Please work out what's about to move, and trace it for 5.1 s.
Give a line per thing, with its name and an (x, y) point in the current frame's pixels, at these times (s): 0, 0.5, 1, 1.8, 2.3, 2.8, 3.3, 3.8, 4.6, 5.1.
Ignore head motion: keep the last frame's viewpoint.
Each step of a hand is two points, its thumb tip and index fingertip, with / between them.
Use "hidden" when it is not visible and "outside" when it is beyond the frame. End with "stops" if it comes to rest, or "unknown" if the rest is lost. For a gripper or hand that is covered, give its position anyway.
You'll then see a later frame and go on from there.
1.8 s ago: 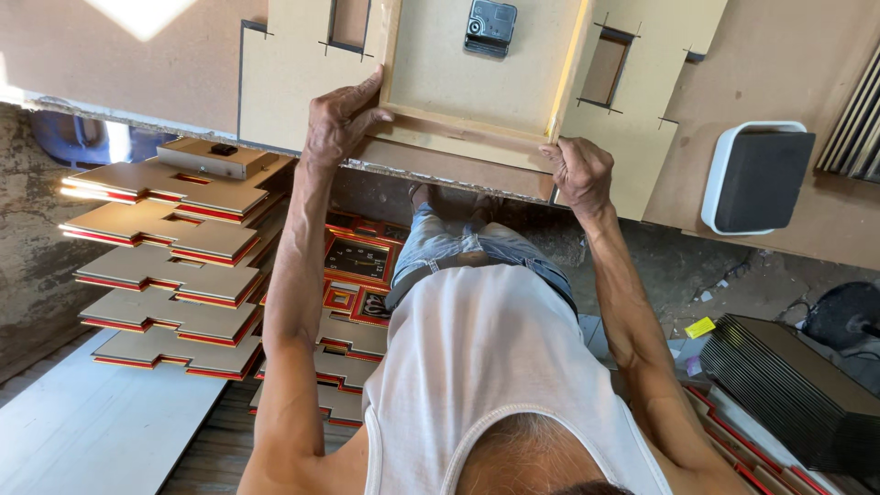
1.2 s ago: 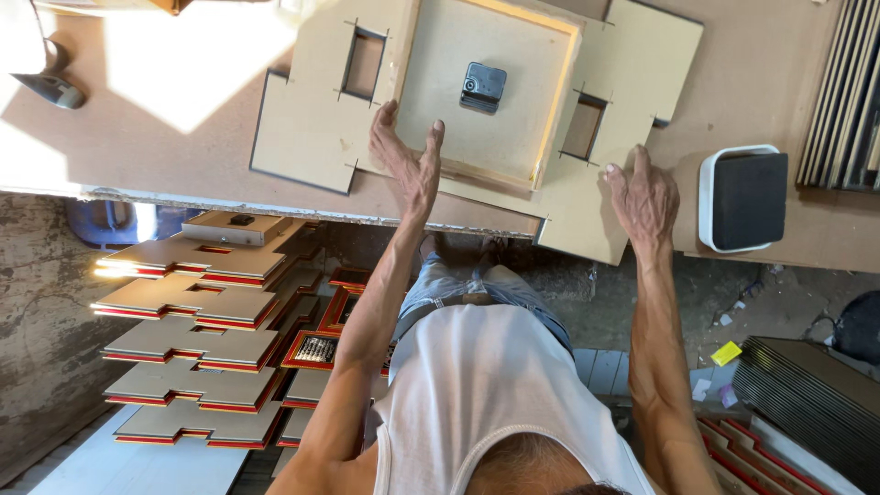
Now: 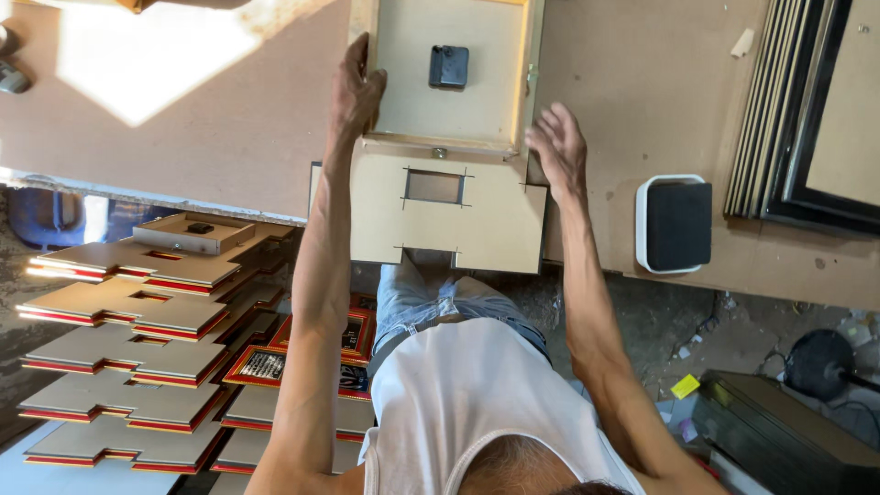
brown paper tape strip: hidden hidden hidden hidden hidden hidden hidden hidden (544, 135) (607, 223)
left hand: (382, 73)/(363, 25) (389, 85)/(375, 51) (390, 85)/(389, 59) (379, 70)/(376, 46) (388, 71)/(375, 37) (416, 143)/(380, 89) outside outside (545, 86)/(550, 81) (617, 225)/(614, 198)
right hand: (530, 127)/(556, 101) (521, 114)/(530, 95) (537, 100)/(544, 80) (515, 97)/(528, 81) (518, 94)/(535, 58) (531, 82)/(554, 57) (588, 130)/(611, 121) (588, 195)/(598, 186) (551, 187)/(594, 153) (628, 247)/(633, 242)

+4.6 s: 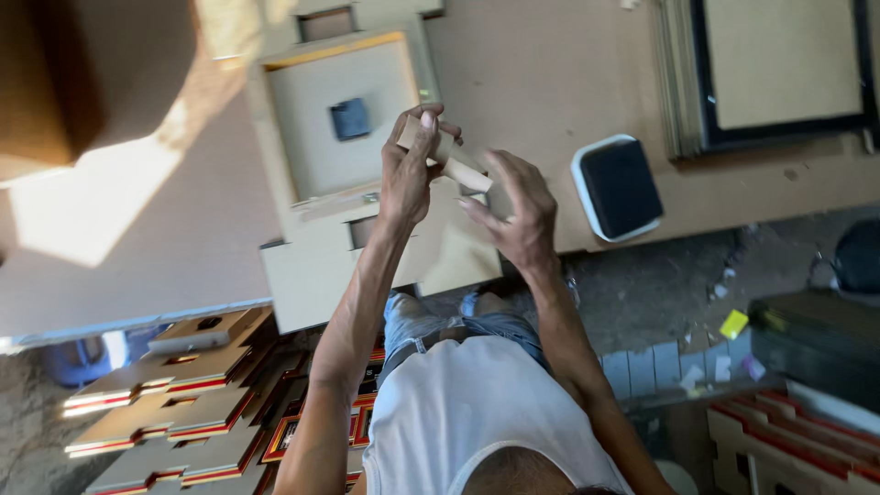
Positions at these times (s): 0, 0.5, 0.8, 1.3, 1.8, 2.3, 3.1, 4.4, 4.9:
brown paper tape strip: (447, 155) (552, 209) (560, 202) (602, 161) (602, 166) (605, 165) (606, 172) (614, 194) (608, 208)
left hand: (425, 115)/(436, 104) (560, 209)/(551, 183) (582, 172)/(560, 148) (612, 241)/(621, 190) (611, 262)/(618, 202) (602, 252)/(616, 183) (599, 279)/(635, 222) (605, 267)/(628, 219) (590, 186)/(594, 166)
right hand: (472, 200)/(495, 158) (582, 225)/(586, 219) (592, 228)/(600, 214) (618, 205)/(629, 196) (639, 242)/(656, 233) (605, 220)/(627, 217) (630, 239)/(656, 230) (619, 260)/(627, 262) (621, 258)/(626, 261)

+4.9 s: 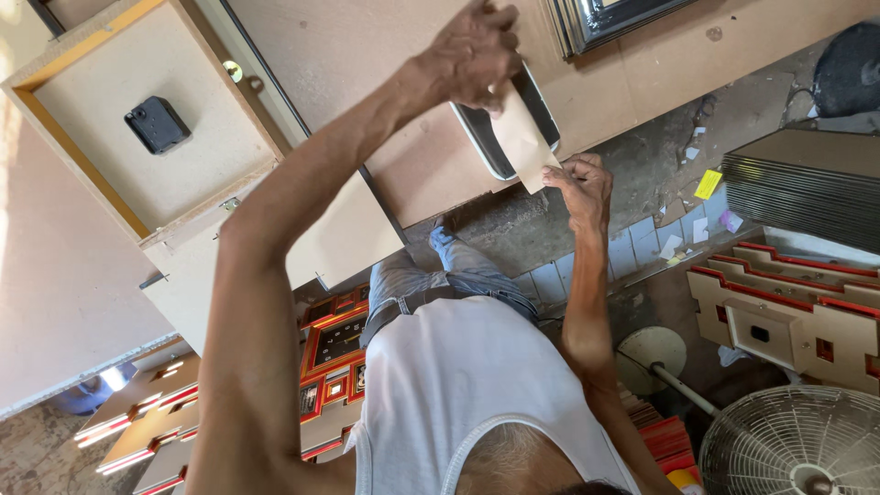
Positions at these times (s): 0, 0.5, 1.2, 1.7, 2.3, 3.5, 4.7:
brown paper tape strip: (516, 121) (500, 102) (517, 127) (534, 162) (540, 165) (265, 194) (265, 189)
right hand: (544, 173)/(551, 174) (533, 145)/(534, 148) (551, 200)/(555, 195) (564, 232)/(568, 233) (570, 227)/(574, 228) (332, 159)/(340, 150) (327, 143)/(338, 135)

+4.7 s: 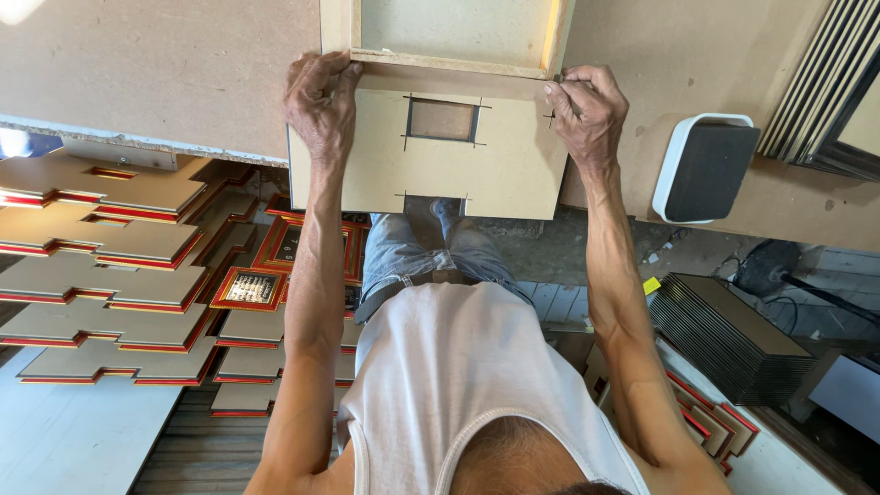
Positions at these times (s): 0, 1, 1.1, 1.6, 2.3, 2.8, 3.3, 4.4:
brown paper tape strip: (454, 83) (446, 74) (434, 74) (409, 71) (447, 63) (461, 64) (463, 72) (452, 75)
left hand: (358, 63)/(348, 57) (364, 63)/(353, 54) (364, 63)/(352, 54) (376, 59)/(359, 41) (372, 54)/(366, 40) (396, 57)/(377, 44) (466, 63)/(461, 31) (393, 120)/(357, 60)
right hand: (544, 86)/(556, 86) (552, 88)/(595, 49) (488, 87)/(510, 54) (482, 69)/(507, 37) (518, 73)/(532, 61) (517, 78)/(530, 64) (479, 62)/(491, 34) (466, 158)/(494, 97)

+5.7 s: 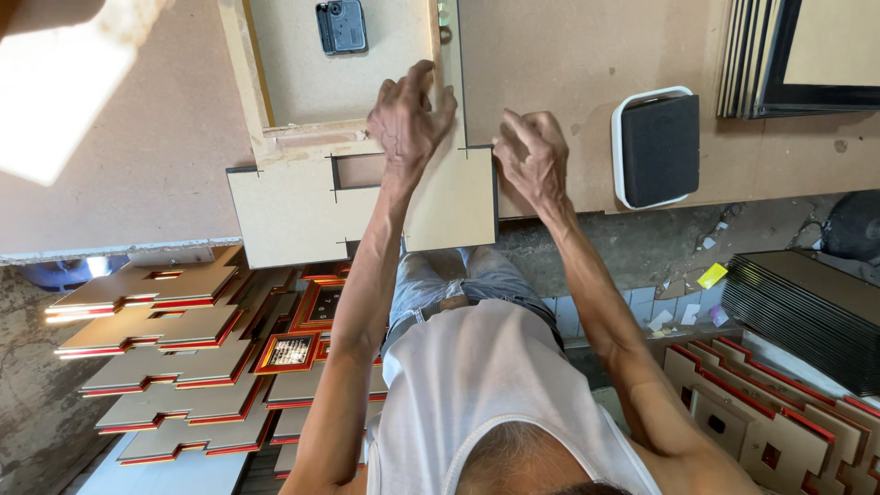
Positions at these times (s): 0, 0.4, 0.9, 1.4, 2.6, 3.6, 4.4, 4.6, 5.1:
wooden wall clock with stepped frame: (344, 34) (344, 34) (344, 34) (344, 34) (308, 70) (344, 103) (349, 109) (359, 163) (366, 319)
left hand: (440, 86)/(425, 68) (437, 125)/(446, 92) (440, 109)/(455, 95) (364, 87)/(359, 72) (229, 52)/(227, 31) (287, 55)/(262, 29) (286, 154)/(267, 143) (293, 204)/(288, 201) (375, 279)/(358, 275)
right hand: (497, 136)/(505, 116) (447, 126)/(451, 125) (513, 114)/(505, 106) (448, 137)/(448, 109) (327, 194)/(332, 175) (472, 213)/(496, 168) (526, 83)/(530, 73) (568, 87)/(569, 80) (523, 243)/(458, 208)

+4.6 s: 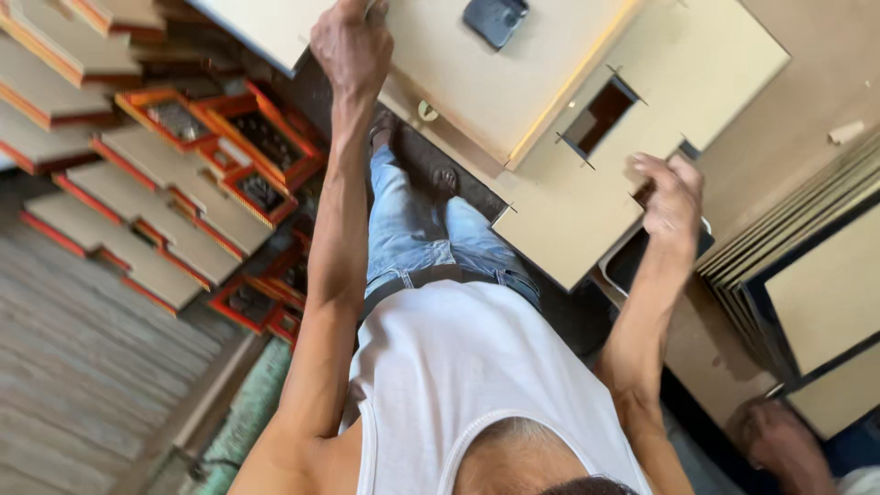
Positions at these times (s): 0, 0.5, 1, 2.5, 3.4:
wooden wall clock with stepped frame: (495, 25) (401, 118) (354, 131) (253, 143) (226, 169)
left hand: outside (361, 143)/(347, 125) (338, 269)/(334, 261) (444, 309)/(449, 304) (436, 314)/(442, 311)
right hand: (643, 166)/(646, 162) (594, 209)/(566, 135) (383, 139)/(378, 123) (257, 148)/(255, 145) (182, 167)/(198, 165)

